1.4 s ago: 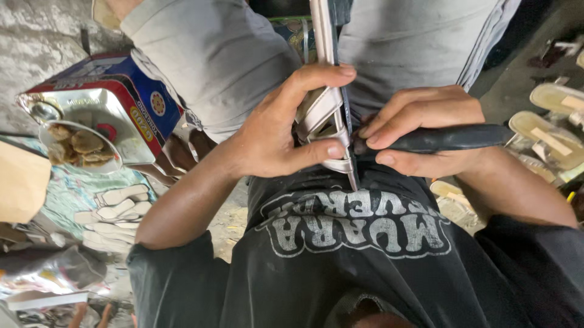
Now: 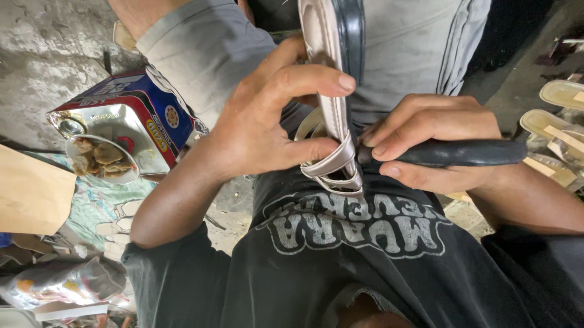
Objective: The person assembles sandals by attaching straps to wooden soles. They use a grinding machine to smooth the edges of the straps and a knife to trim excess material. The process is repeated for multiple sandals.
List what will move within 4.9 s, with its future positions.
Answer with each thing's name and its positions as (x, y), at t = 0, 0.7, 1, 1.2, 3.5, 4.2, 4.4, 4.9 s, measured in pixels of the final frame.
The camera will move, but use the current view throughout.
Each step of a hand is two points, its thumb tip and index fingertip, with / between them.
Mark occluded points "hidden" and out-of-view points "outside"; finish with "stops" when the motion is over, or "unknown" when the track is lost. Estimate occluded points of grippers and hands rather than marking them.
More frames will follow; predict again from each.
multi-strap pale pink sandal with black sole: (338, 109) (325, 105) (333, 104) (333, 100) outside stops
black-handled hammer: (438, 153) (448, 120) (458, 129) (460, 128) (458, 103) stops
left hand: (340, 145)/(335, 83) (338, 130)/(330, 47) (353, 135)/(348, 60) (342, 133)/(337, 47) outside unknown
right hand: (382, 168)/(382, 153) (392, 140)/(391, 120) (387, 148)/(386, 131) (396, 146)/(388, 121) outside unknown

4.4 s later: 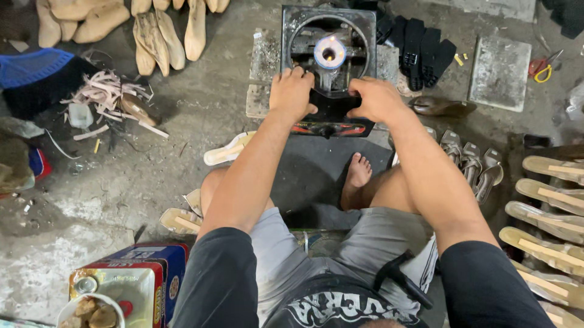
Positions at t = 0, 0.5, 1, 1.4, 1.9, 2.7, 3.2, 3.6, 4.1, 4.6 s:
black rubber heeled sole: (333, 104) (336, 75) (349, 49) (346, 80) (323, 60) (354, 196) (361, 206) (372, 201) (367, 196) (362, 191)
black rubber heeled sole: (333, 111) (325, 98) stops
pale pink sandal upper with gold ornament: (229, 149) (229, 149) (229, 149) (229, 149) (229, 149) (216, 143) (215, 142) (149, 120) (325, 179) (397, 64)
left hand: (313, 113)/(310, 85) (314, 88)/(311, 57) (308, 89)/(300, 56) (317, 109)/(317, 88) (310, 91)/(298, 76) (231, 163)/(228, 161) (228, 151)/(228, 138) (165, 144)/(118, 143) (321, 170)/(351, 138) (348, 134)/(339, 113)
right hand: (350, 116)/(353, 93) (358, 98)/(369, 82) (365, 72)/(385, 53) (364, 94)/(378, 66) (371, 92)/(388, 55) (376, 206)/(380, 186) (396, 203)/(400, 193) (398, 199)/(404, 191) (394, 189)/(359, 178) (414, 62)/(428, 58)

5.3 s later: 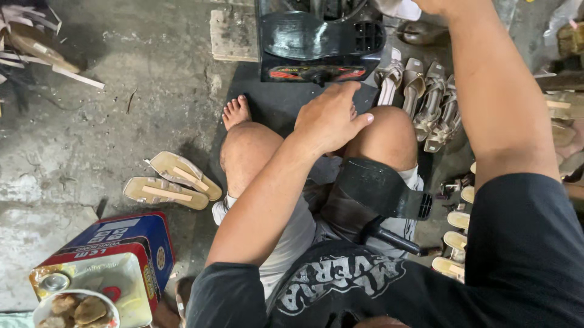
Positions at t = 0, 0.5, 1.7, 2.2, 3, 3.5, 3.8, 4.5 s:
black rubber heeled sole: (381, 191) (381, 191) (477, 246) (360, 267) (338, 253) (342, 261) (341, 262) (365, 225)
pale pink sandal upper with gold ornament: (399, 8) (382, 84) (316, 223) (314, 223) (313, 246) (311, 212) (305, 213) (351, 196)
left hand: (368, 120)/(356, 84) (357, 80)/(315, 25) (309, 212)/(302, 179) (291, 215)/(311, 186) (298, 234)/(318, 201) (334, 243)/(323, 207) (334, 245)/(323, 212) (301, 269)/(289, 224)
right hand: (425, 11)/(434, 5) (431, 98)/(428, 88) (461, 245)/(464, 212) (366, 245)/(356, 224) (350, 236)/(348, 213) (347, 244)/(346, 219) (346, 248)/(342, 220) (403, 217)/(405, 204)

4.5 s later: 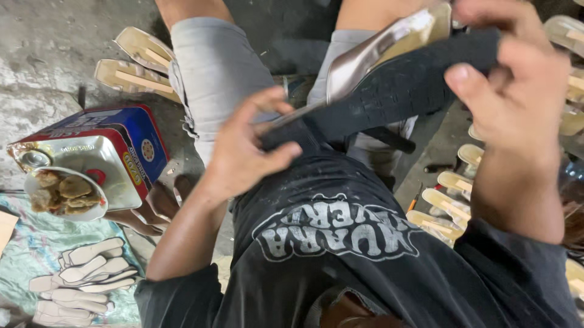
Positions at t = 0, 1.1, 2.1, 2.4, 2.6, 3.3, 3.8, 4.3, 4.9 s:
black rubber heeled sole: (383, 96) (345, 137) (349, 123) (315, 89) (342, 82) (339, 61) (377, 67) (377, 61) (472, 148)
pale pink sandal upper with gold ornament: (374, 59) (341, 103) (343, 85) (303, 12) (331, 114) (286, 71) (380, 85) (369, 73) (424, 167)
left hand: (293, 153)/(280, 98) (339, 146)/(342, 80) (324, 107)/(320, 78) (241, 67)/(218, 35) (247, 65)/(223, 18) (372, 88)/(382, 70) (369, 86)/(375, 73) (359, 77)/(364, 62) (412, 166)/(417, 118)
right hand: (446, 84)/(455, 64) (369, 106)/(383, 87) (374, 94)/(374, 81) (380, 122)/(384, 96) (389, 117)/(398, 84) (389, 86)/(402, 75) (406, 103)/(421, 76) (425, 106)/(430, 74) (476, 224)/(513, 169)

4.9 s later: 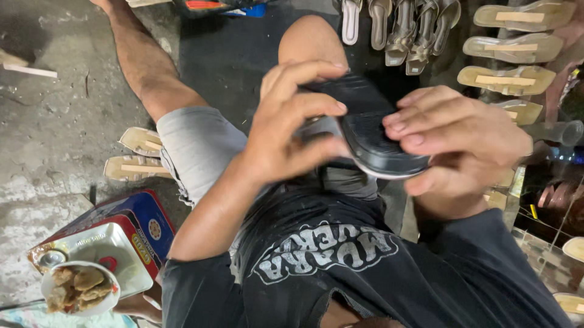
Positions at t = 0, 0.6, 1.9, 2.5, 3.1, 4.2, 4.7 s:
black-handled hammer: (349, 152) (349, 152) (349, 152) (349, 152) (349, 152) (380, 166) (359, 171)
black rubber heeled sole: (367, 123) (310, 112) (312, 72) hidden hidden (300, 155) (311, 153)
pale pink sandal upper with gold ornament: (351, 150) (311, 135) (321, 78) (304, 88) (305, 113) (283, 152) (295, 150)
left hand: (346, 153)/(335, 116) (301, 156)/(268, 124) (249, 123)/(250, 96) (264, 109)/(272, 83) (282, 115)/(277, 96) (298, 188)/(274, 106) (307, 181)/(289, 105)
right hand: (403, 187)/(409, 136) (322, 138)/(321, 98) (304, 151)/(312, 120) (341, 107)/(340, 102) (337, 115)/(345, 111) (349, 176)/(348, 161) (326, 185)/(325, 176)

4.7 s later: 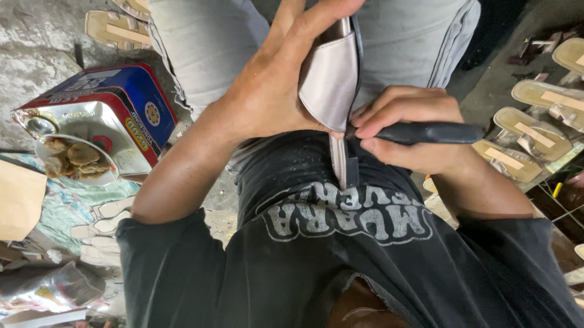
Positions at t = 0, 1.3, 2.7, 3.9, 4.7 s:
black-handled hammer: (415, 133) (465, 85) (560, 103) (405, 141) (405, 128)
black rubber heeled sole: (355, 100) (360, 58) (391, 86) (332, 111) (325, 58)
pale pink sandal upper with gold ornament: (330, 91) (333, 65) (358, 88) (323, 115) (308, 69)
left hand: (338, 133)/(338, 11) (352, 87)/outside (378, 118)/(388, 19) (335, 152)/(351, 105) (337, 89)/(251, 5)
right hand: (363, 143)/(365, 131) (395, 94)/(406, 72) (437, 128)/(451, 104) (364, 149)/(364, 142) (365, 107)/(377, 89)

